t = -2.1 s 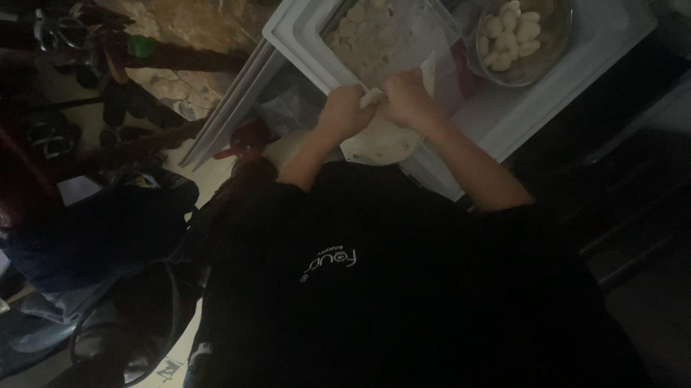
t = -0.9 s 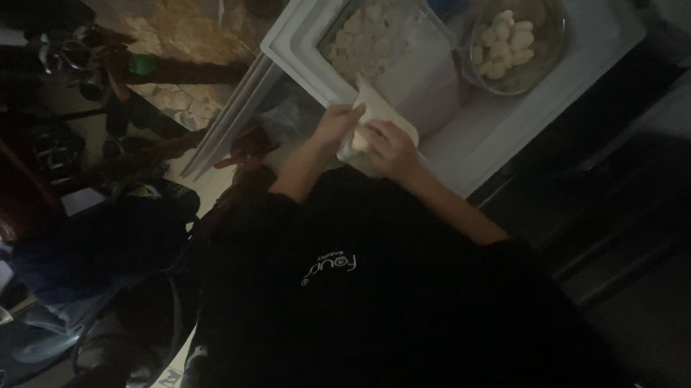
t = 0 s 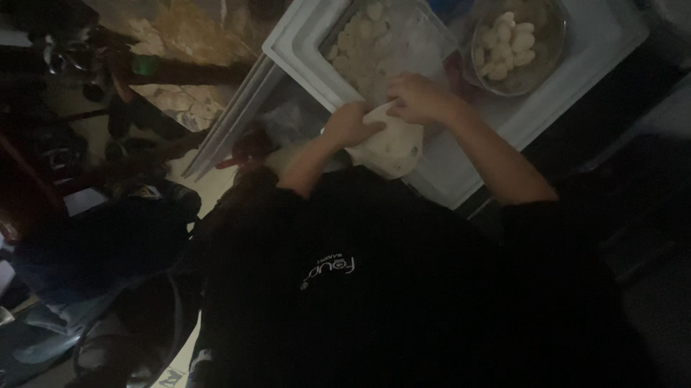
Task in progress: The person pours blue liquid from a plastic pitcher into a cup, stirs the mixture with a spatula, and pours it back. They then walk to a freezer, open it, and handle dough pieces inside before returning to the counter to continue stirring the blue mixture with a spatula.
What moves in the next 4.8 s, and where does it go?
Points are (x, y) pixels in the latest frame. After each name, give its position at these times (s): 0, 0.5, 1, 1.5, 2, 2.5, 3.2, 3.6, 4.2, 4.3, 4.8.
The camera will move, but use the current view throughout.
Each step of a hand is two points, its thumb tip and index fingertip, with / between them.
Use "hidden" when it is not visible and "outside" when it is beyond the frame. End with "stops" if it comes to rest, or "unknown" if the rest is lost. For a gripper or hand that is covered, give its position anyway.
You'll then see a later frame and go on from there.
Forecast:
white silicone mold: (389, 140) (385, 143) (385, 143) (379, 147) (378, 131) (371, 129) (379, 131) (386, 136) stops
small pale dough piece: hidden hidden hidden hidden (368, 128) (386, 79) hidden hidden hidden hidden hidden
left hand: (379, 128)/(370, 112) (384, 122)/(373, 116) (379, 131)/(380, 117) (372, 127)/(375, 122) (370, 104)/(370, 110) (368, 97)/(359, 108) (375, 113)/(370, 89) (386, 114)/(383, 102) stops
right hand: (392, 113)/(394, 102) (395, 114)/(398, 112) (392, 113)/(389, 112) (384, 118)/(379, 110) (368, 137)/(371, 127) (388, 90)/(391, 82) (403, 100)/(399, 74) (405, 107)/(407, 98) stops

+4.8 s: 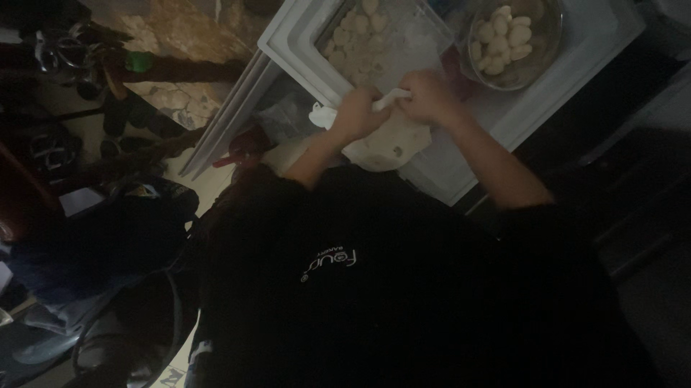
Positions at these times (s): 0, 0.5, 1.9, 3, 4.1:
white silicone mold: (387, 134) (385, 135) (364, 118) hidden (443, 105)
white parchment sheet: hidden hidden (423, 104) (337, 101) (454, 95)
left hand: (390, 109)/(380, 100) (388, 119)/(390, 106) (341, 110)/(331, 94) (305, 59)/(315, 64) (421, 107)/(410, 89)
right hand: (400, 101)/(402, 93) (400, 100)/(397, 100) (428, 62)/(439, 51) (375, 91)/(386, 90) (486, 91)/(498, 74)

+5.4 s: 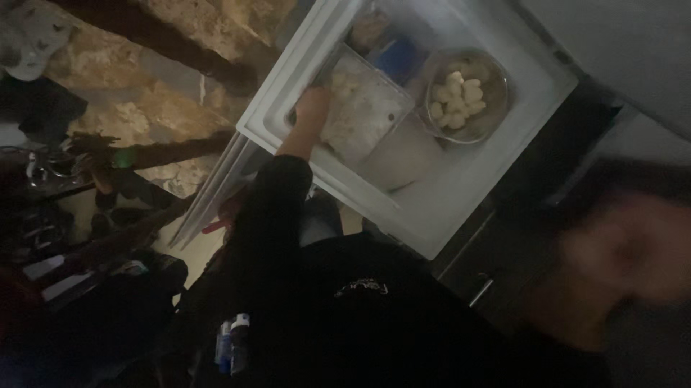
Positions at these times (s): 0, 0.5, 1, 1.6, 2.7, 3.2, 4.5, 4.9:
white chest freezer lid: (632, 54) (632, 54) (497, 85) (391, 110) hidden hidden hidden hidden
left hand: (331, 95)/(327, 96) (349, 113)/(346, 111) (328, 125)/(319, 93) (255, 312)/(254, 310) outside outside outside outside

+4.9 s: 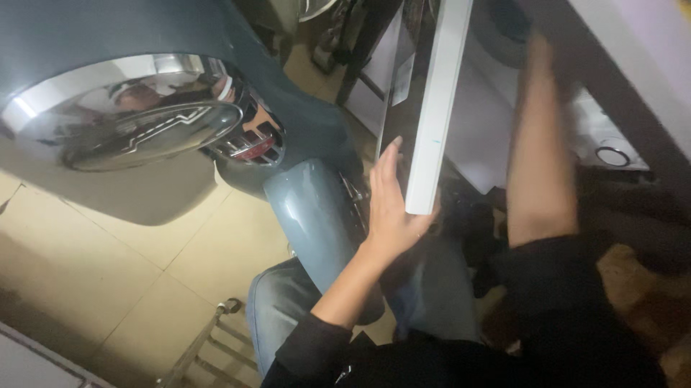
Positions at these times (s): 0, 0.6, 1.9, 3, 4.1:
clear plastic pitcher of blue mixture: hidden (514, 220) outside outside hidden
left hand: (434, 196)/(391, 145) (428, 241)/(401, 169) unknown

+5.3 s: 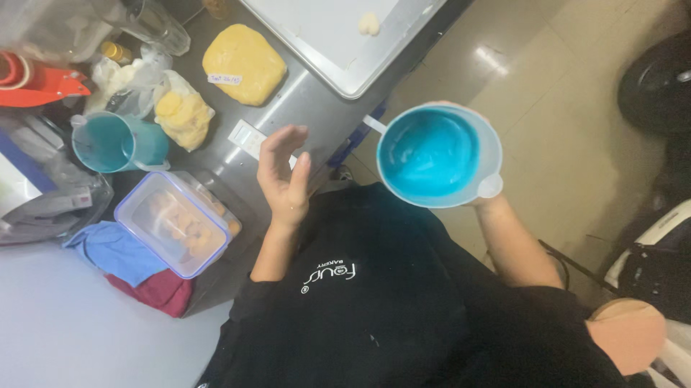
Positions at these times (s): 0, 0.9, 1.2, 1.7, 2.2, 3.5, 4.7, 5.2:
clear plastic pitcher of blue mixture: (437, 155) (428, 17) (417, 10) (405, 12) (399, 37) (369, 88) outside outside
left hand: (308, 155)/(291, 127) (402, 68)/(376, 64) (386, 52)/(312, 15) (298, 103)/(238, 99) (290, 140)/(233, 134) (362, 131)/(344, 109) outside outside
right hand: (431, 181)/(427, 130) (409, 5)/outside outside outside (379, 17)/(359, 22) (415, 94)/(379, 24) outside outside

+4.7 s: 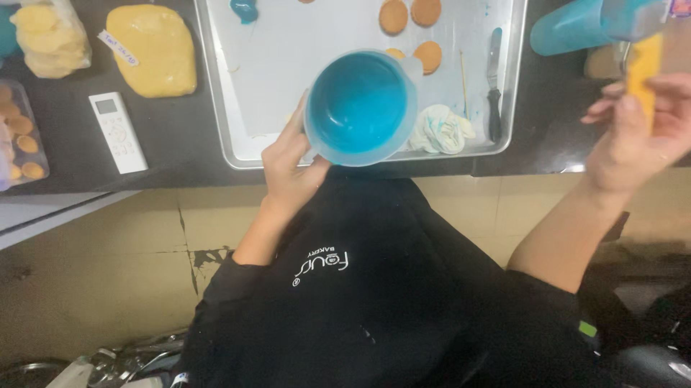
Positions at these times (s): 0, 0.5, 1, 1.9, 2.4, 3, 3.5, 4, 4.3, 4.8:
clear plastic pitcher of blue mixture: (361, 108) (359, 114) (367, 112) (368, 116) (371, 117) (375, 119) (366, 110) stops
yellow-handled spatula: (645, 48) (533, 167) (364, 154) (440, 140) (401, 134) (383, 125) (394, 156) (377, 137) (411, 151) (386, 125)
left hand: (330, 149)/(326, 130) (325, 151)/(300, 156) (315, 154)/(310, 159) (328, 153)/(310, 161) (329, 153)/(311, 161) (327, 154)/(314, 161) (326, 149)/(308, 156) (327, 150)/(310, 157) (322, 147)/(305, 155) (319, 148)/(307, 154)
right hand: (619, 112)/(639, 93) (569, 226)/(563, 200) (409, 180)/(408, 164) (497, 167)/(499, 149) (441, 147)/(440, 140) (425, 145)/(422, 138) (447, 175)/(442, 166) (425, 157)/(421, 149) (460, 167)/(456, 157) (428, 144)/(426, 139)

